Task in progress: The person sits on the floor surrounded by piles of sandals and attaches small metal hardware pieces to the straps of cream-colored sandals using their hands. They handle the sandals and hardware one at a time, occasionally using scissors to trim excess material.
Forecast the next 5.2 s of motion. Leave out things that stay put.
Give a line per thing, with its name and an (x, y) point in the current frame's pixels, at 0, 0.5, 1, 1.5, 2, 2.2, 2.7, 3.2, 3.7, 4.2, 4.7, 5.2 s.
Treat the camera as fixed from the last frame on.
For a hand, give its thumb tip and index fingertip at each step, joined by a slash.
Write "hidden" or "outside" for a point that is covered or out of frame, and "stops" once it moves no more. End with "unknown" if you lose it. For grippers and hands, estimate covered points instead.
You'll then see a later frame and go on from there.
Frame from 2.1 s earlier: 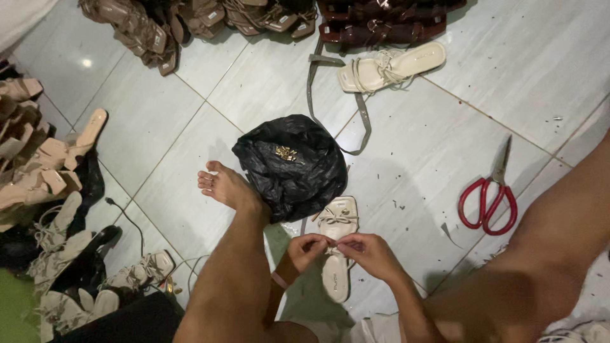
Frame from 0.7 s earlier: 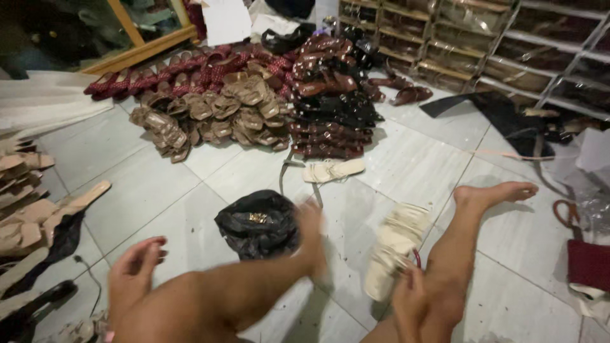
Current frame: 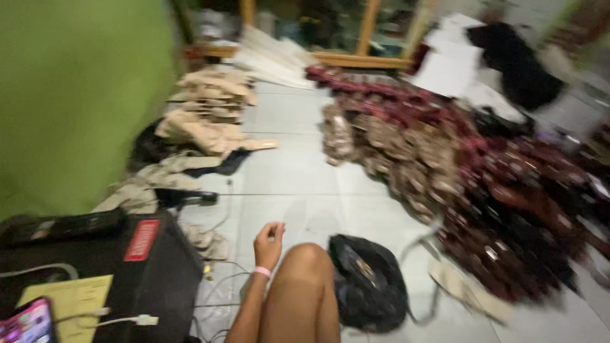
cream strappy sandal: hidden hidden hidden hidden hidden hidden (276, 241) (268, 207) (268, 207) (268, 207) (266, 207) (276, 196)
cream strappy sandal: hidden hidden hidden hidden hidden hidden (285, 225) (285, 207) (285, 207) (285, 207) (286, 208) (292, 204)
cream strappy sandal: hidden hidden hidden hidden hidden hidden hidden hidden (285, 230) (285, 230) (273, 228) (275, 217)
stacked pair of cream sandals: (205, 242) (205, 242) (205, 242) (205, 242) (205, 242) (205, 242) (205, 242) (205, 242) (176, 231) (344, 228) (331, 215) (331, 215)
cream strappy sandal: hidden (137, 208) (137, 208) (137, 208) (137, 208) (162, 206) (183, 206) stops
left hand: (285, 221)/(285, 222) (263, 250)/(245, 237) (264, 273)/(249, 261) (268, 273)/(255, 263) (268, 271)/(256, 261) (264, 271)/(254, 261) (271, 273)/(263, 264) (269, 271)/(256, 263) (271, 267)/(256, 254) (265, 273)/(252, 258) stops

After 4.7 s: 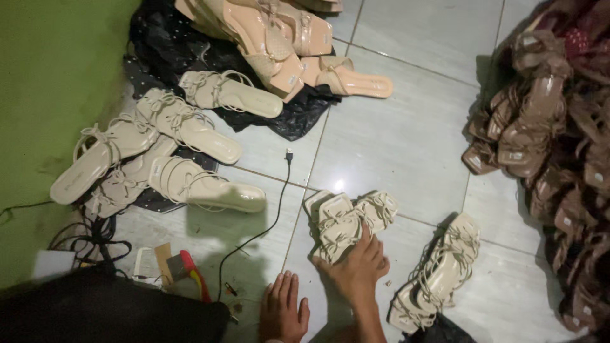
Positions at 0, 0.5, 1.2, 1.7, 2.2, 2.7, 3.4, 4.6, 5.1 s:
cream strappy sandal: (339, 236) (363, 232) outside outside outside outside outside stops
cream strappy sandal: (364, 221) (378, 223) outside outside outside outside outside outside outside
cream strappy sandal: (334, 227) (342, 217) outside outside outside outside outside outside outside
left hand: (307, 295)/(295, 270) (304, 292)/(293, 268) (302, 276)/(291, 252) (310, 272)/(298, 254) (383, 269)/(380, 254) outside outside outside outside
right hand: (311, 262)/(362, 225) (331, 252)/(381, 226) outside outside outside outside outside outside outside

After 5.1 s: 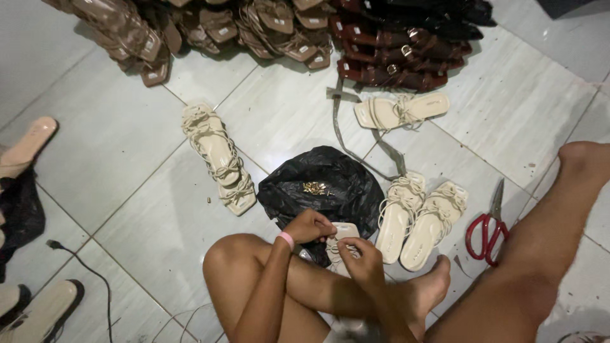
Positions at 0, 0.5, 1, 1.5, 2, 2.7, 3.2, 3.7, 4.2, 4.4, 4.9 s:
cream strappy sandal: (345, 257) (350, 267) (349, 267) (346, 264) (344, 264) (341, 266) stops
left hand: (344, 228)/(342, 231) (346, 242)/(347, 243) (346, 243)/(342, 248) (345, 241)/(337, 241) (344, 244)/(333, 244) (336, 246)/(334, 245) (333, 247)/(333, 246) (331, 249)/(330, 248) (328, 241)/(328, 240) (329, 248)/(330, 247) (332, 252)/(330, 250)
right hand: (339, 243)/(341, 239) (345, 251)/(346, 247) (344, 252)/(345, 249) (336, 242)/(340, 240) (330, 248)/(333, 244) (332, 249)/(336, 244) (334, 250)/(337, 245) (333, 254)/(336, 249) (335, 258)/(337, 256) stops

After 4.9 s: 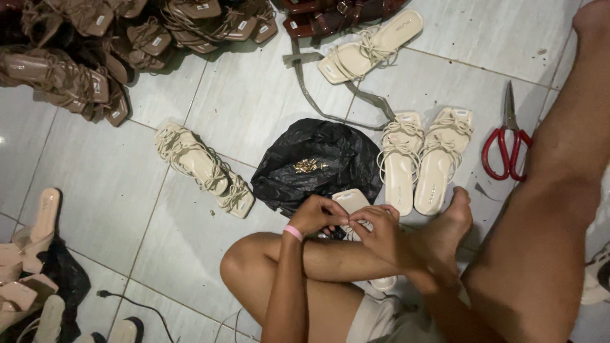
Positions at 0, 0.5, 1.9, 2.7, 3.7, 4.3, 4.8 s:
left hand: (349, 220)/(348, 218) (350, 220)/(348, 217) (330, 195)/(328, 193) (315, 174)/(316, 169) (336, 212)/(338, 207) (338, 214)/(339, 209) (343, 209)/(345, 207)
right hand: (352, 224)/(352, 221) (351, 224)/(353, 220) (353, 223)/(353, 219) (349, 222)/(350, 218) (339, 218)/(340, 216) (341, 220)/(340, 216) (343, 220)/(344, 212)

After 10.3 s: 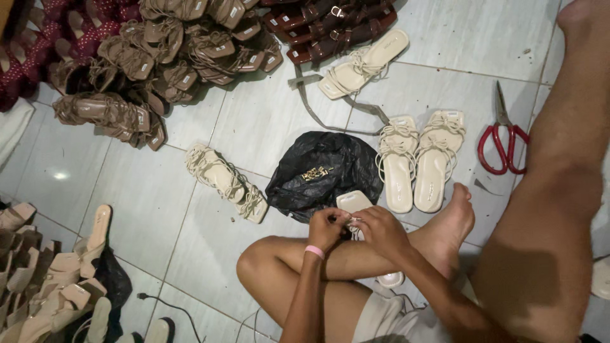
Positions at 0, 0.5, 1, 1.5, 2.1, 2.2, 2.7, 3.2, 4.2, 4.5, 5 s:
cream strappy sandal: (437, 161) (437, 161) (437, 161) (437, 161) (437, 161) (437, 161) (437, 161) (445, 152) (482, 67) stops
cream strappy sandal: (398, 164) (398, 164) (398, 164) (398, 164) (398, 164) (398, 164) (398, 164) (403, 164) (446, 77) stops
left hand: (350, 212)/(350, 212) (352, 210)/(350, 207) (380, 215)/(376, 204) (379, 211)/(390, 211) (373, 207)/(379, 203) (374, 207)/(380, 203) (367, 189)/(370, 186) (357, 177)/(357, 173) (362, 184)/(359, 183) (365, 189)/(358, 185) (376, 217)/(381, 214)
right hand: (355, 224)/(354, 213) (360, 225)/(364, 198) (384, 221)/(386, 207) (399, 201)/(398, 192) (409, 189)/(411, 180) (436, 189)/(440, 180) (527, 195)/(544, 183) (418, 177)/(439, 157) (466, 173)/(473, 164) (459, 178)/(464, 171) (464, 172)/(465, 168)

